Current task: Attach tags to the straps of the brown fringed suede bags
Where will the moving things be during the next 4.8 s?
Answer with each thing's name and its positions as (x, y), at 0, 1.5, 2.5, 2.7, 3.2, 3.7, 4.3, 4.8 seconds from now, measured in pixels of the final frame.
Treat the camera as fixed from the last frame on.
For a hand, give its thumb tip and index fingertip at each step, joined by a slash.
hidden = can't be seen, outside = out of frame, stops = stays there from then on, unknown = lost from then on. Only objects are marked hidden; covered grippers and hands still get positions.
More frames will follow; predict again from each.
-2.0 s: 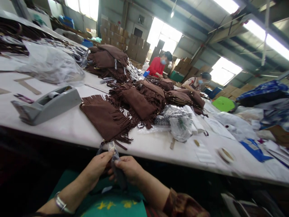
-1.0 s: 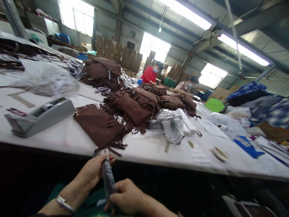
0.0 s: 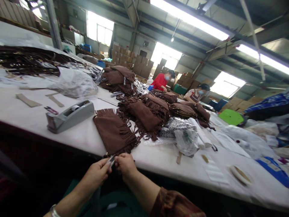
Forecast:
clear plastic strap sleeve: (106, 169) (102, 176) (106, 172) (107, 171) (102, 176) (106, 170) (105, 169) (103, 180)
left hand: (115, 162)/(112, 168) (110, 170)/(110, 174) (110, 168)/(106, 179) (109, 169)/(106, 179) (110, 164)/(108, 175) (113, 165)/(110, 177) (113, 165)/(109, 176) (106, 171)/(107, 182)
right hand: (115, 158)/(117, 161) (109, 168)/(113, 167) (119, 162)/(117, 163) (120, 164)/(118, 163) (113, 169)/(113, 167) (113, 170)/(114, 167) (110, 169)/(110, 166) (112, 167)/(113, 166)

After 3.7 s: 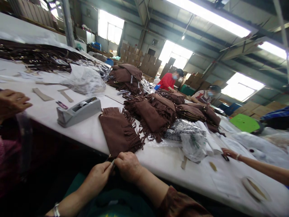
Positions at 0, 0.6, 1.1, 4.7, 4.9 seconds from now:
clear plastic strap sleeve: (110, 167) (109, 167) (106, 178) (120, 165) (119, 167)
left hand: (117, 163)/(113, 174) (116, 163)/(112, 173) (109, 169)/(109, 179) (122, 169)/(115, 182) (119, 172)/(114, 184)
right hand: (116, 167)/(117, 165) (113, 166)/(114, 163) (115, 165)/(116, 164) (196, 166)/(195, 171) (151, 174)/(151, 182)

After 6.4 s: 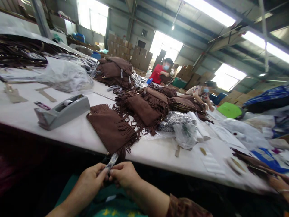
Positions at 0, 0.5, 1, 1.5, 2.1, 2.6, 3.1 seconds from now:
clear plastic strap sleeve: (110, 166) (111, 164) (109, 166) (109, 164) (112, 165) (112, 169) (115, 171)
left hand: (110, 168)/(109, 175) (113, 167)/(110, 174) (111, 167)/(109, 172) (109, 168)/(107, 175) (116, 164)/(111, 179) (114, 166)/(113, 175) (118, 171)/(113, 186)
right hand: (109, 173)/(107, 176) (109, 170)/(108, 172) (110, 165)/(109, 169) (110, 165)/(107, 166) (118, 164)/(111, 168) (115, 167)/(108, 165) (120, 155)/(117, 157)

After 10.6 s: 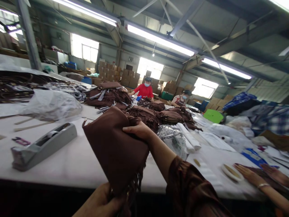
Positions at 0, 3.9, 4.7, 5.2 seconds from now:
brown fringed suede bag: (116, 148) (135, 148) (135, 148) (110, 147)
right hand: (123, 128)/(121, 121) (197, 170)/(200, 169) (195, 161)/(195, 162) (194, 160)/(194, 164)

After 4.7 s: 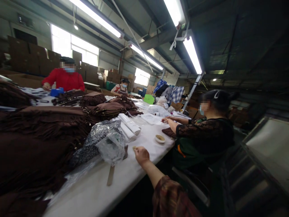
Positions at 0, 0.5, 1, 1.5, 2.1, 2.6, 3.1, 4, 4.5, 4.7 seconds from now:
brown fringed suede bag: (20, 205) outside outside outside outside outside outside outside outside outside
right hand: (135, 151)/(136, 151) (135, 150)/(136, 153) outside outside outside outside outside outside outside outside

